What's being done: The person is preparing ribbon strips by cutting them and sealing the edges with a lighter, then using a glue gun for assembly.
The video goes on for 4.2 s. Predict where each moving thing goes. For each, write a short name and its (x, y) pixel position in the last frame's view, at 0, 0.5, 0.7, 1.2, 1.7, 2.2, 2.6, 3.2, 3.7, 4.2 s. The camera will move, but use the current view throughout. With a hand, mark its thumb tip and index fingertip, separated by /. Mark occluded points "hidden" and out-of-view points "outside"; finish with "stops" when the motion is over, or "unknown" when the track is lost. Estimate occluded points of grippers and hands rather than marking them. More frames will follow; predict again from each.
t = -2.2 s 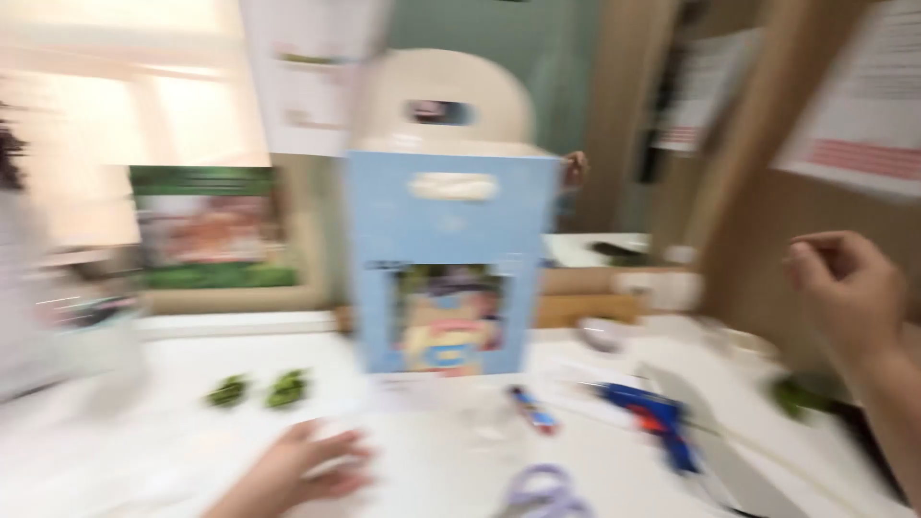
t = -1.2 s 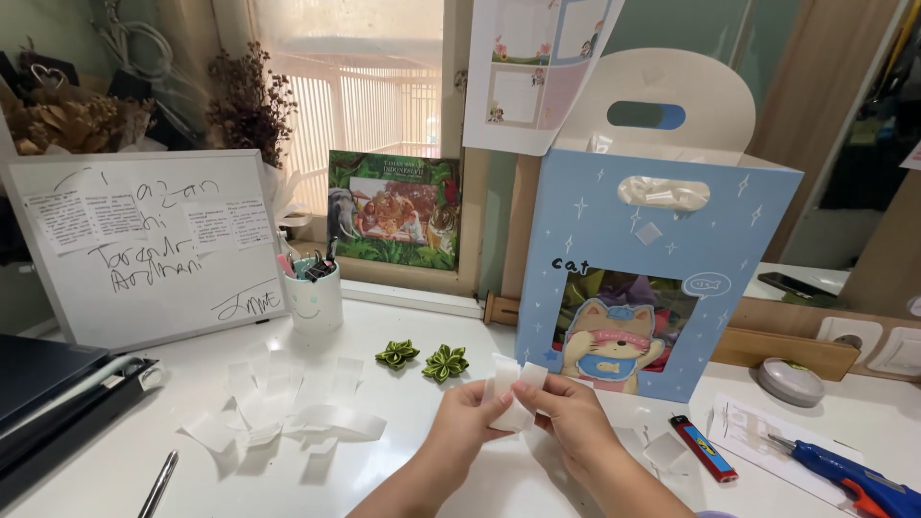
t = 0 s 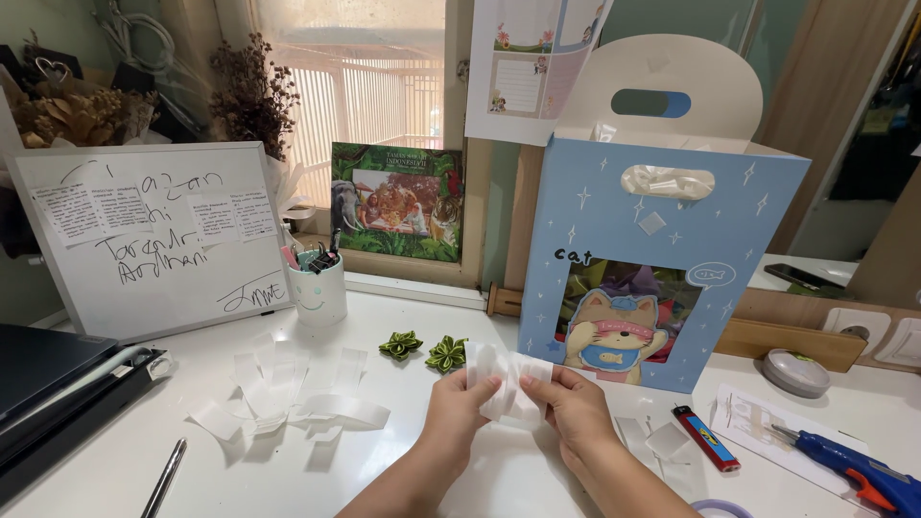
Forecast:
bunch of white ribbon strips: (507, 383) (501, 382) (500, 383) (498, 380) (498, 379) (498, 380) (498, 380) (506, 387) (511, 397) (522, 408)
left hand: (499, 375)/(506, 375) (490, 369)/(493, 366) (492, 370)/(494, 367) (502, 376)/(494, 366) (503, 377)/(489, 368) (501, 376)/(489, 368) (502, 379)/(490, 369) (517, 397)/(503, 385) (502, 390)/(503, 379) (475, 397)/(472, 399)
right hand: (521, 377)/(525, 370) (520, 377)/(526, 373) (516, 380)/(523, 371) (517, 377)/(526, 371) (518, 378)/(528, 372) (520, 378)/(530, 370) (520, 378)/(529, 372) (514, 387)/(519, 378) (517, 385)/(524, 379) (520, 402)/(525, 384)

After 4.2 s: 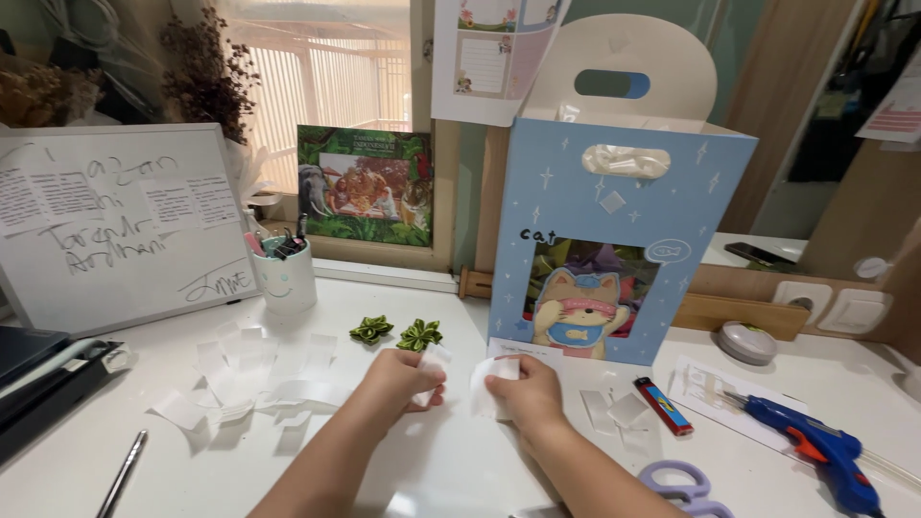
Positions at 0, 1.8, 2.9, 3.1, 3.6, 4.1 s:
bunch of white ribbon strips: (492, 386) hidden (647, 381) stops
white satin ribbon strip: (432, 374) hidden (438, 403) stops
left hand: (445, 376)/(443, 379) (444, 395)/(426, 383) (587, 428)/(584, 422) (583, 411)/(584, 409) (620, 493)/(610, 470) (611, 502)/(602, 481)

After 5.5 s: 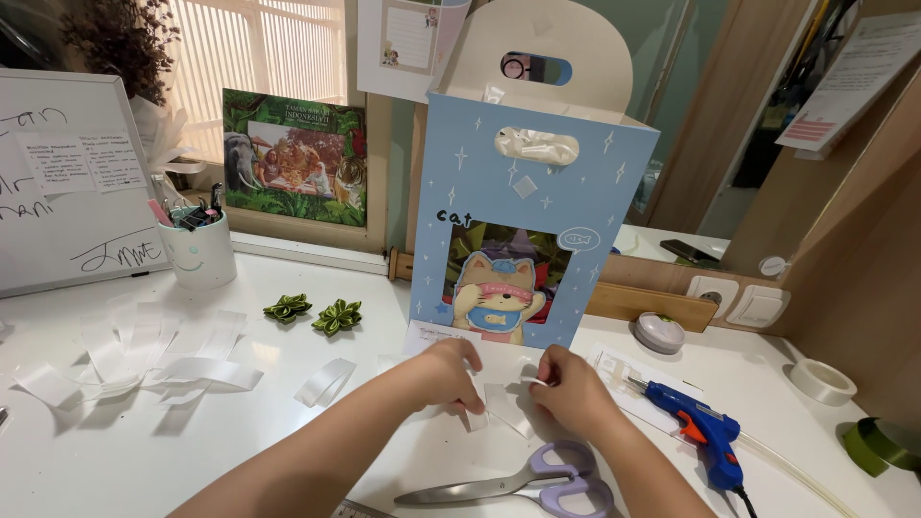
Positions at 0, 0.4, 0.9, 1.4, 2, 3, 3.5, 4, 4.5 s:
bunch of white ribbon strips: (515, 406) (512, 408) (510, 409) (442, 394) stops
left hand: (479, 413)/(474, 376) (480, 405)/(477, 360) (509, 466)/(508, 436) (517, 483)/(520, 453) (511, 484)/(509, 456) (505, 444)/(498, 406) (517, 465)/(498, 439) (502, 455)/(483, 440) (465, 414)/(471, 390)
right hand: (539, 387)/(547, 383) (533, 419)/(528, 378) (547, 402)/(547, 374) (564, 410)/(550, 384) (533, 402)/(502, 403) (528, 406)/(529, 415) (532, 410)/(532, 419) (526, 403)/(543, 414) (526, 408)/(532, 395)

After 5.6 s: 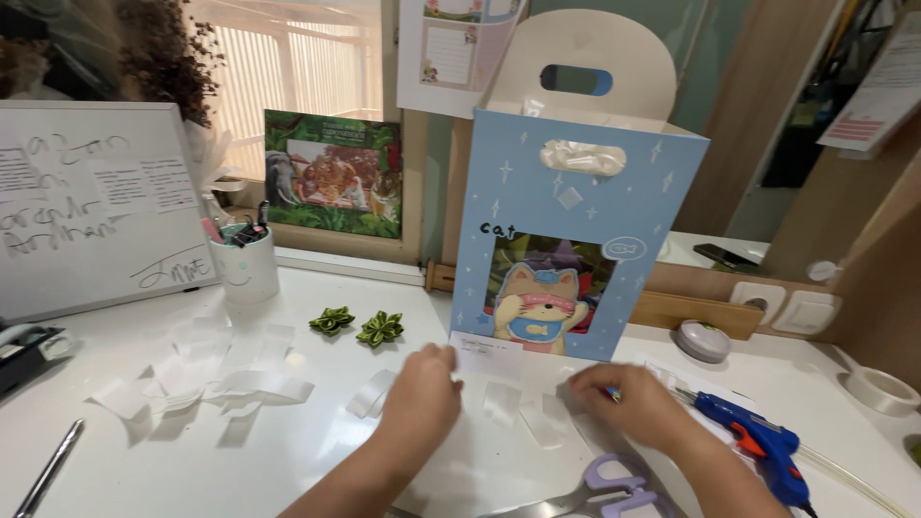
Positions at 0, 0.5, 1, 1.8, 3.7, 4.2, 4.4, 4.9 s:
left hand: (454, 383)/(449, 380) (504, 452)/(490, 423) (517, 459)/(507, 410) (504, 430)/(506, 410) (394, 443)/(389, 406) (391, 397)/(382, 355) (380, 391)/(377, 348) (402, 394)/(401, 374)
right hand: (589, 396)/(572, 402) (597, 443)/(617, 441) (566, 417)/(591, 425) (594, 404)/(614, 411) unknown

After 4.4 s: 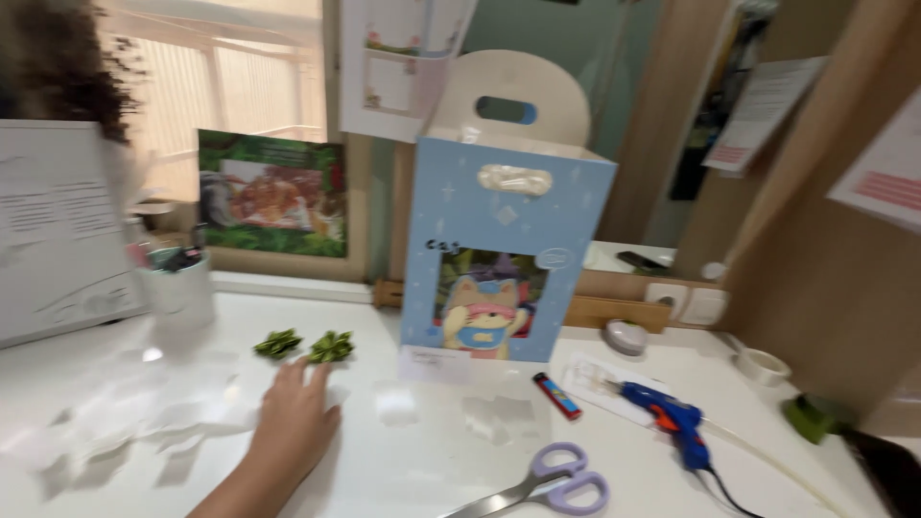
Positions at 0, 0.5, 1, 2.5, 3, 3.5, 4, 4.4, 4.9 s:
purple-handled scissors: (528, 489) (528, 489) (528, 489) (528, 489) (516, 504) outside outside stops
clear ruler: hidden (825, 409) (761, 407) (698, 369) stops
left hand: (333, 410)/(328, 367) (356, 411)/(354, 391) (358, 414)/(358, 402) (368, 412)/(363, 412) outside/(494, 500) outside/(306, 517) outside/(166, 517) (329, 434)/(340, 407) (378, 430)/(389, 422)

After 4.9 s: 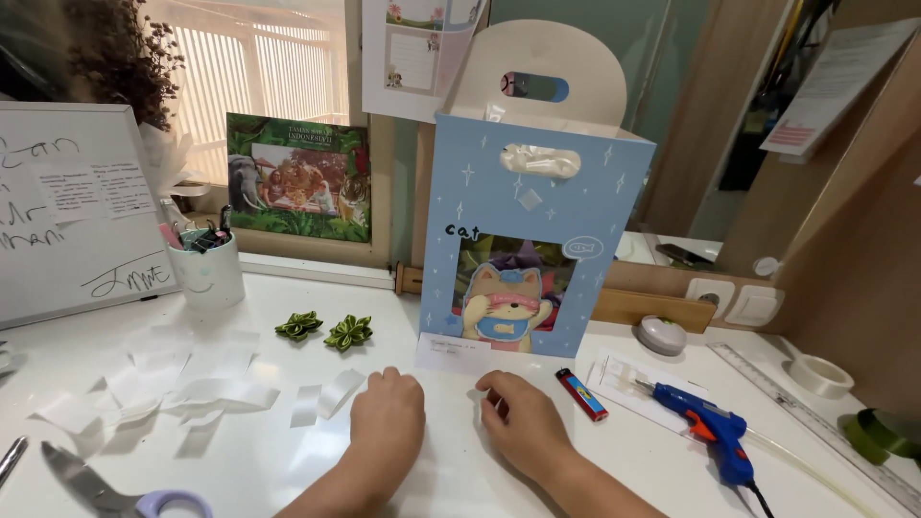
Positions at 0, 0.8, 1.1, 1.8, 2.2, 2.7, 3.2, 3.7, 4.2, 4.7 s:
short white ribbon strip: (414, 385) (415, 376) (417, 379) (469, 389) (467, 399) (466, 401) (469, 400) (473, 403) (474, 413) (468, 416)
left hand: (396, 413)/(407, 406) (389, 383)/(403, 365) (415, 372)/(422, 385) (463, 391)/(464, 405) (461, 395)/(466, 411) (465, 399)/(466, 412) (461, 384)/(468, 418) (473, 392)/(480, 430) (471, 411)/(464, 420) (479, 424)/(478, 428)
right hand: (489, 403)/(479, 395) (495, 395)/(484, 383) (483, 395)/(479, 385) (475, 394)/(474, 388) (489, 392)/(479, 392) (489, 405)/(480, 413) (503, 405)/(481, 407) (472, 397)/(473, 410) stops

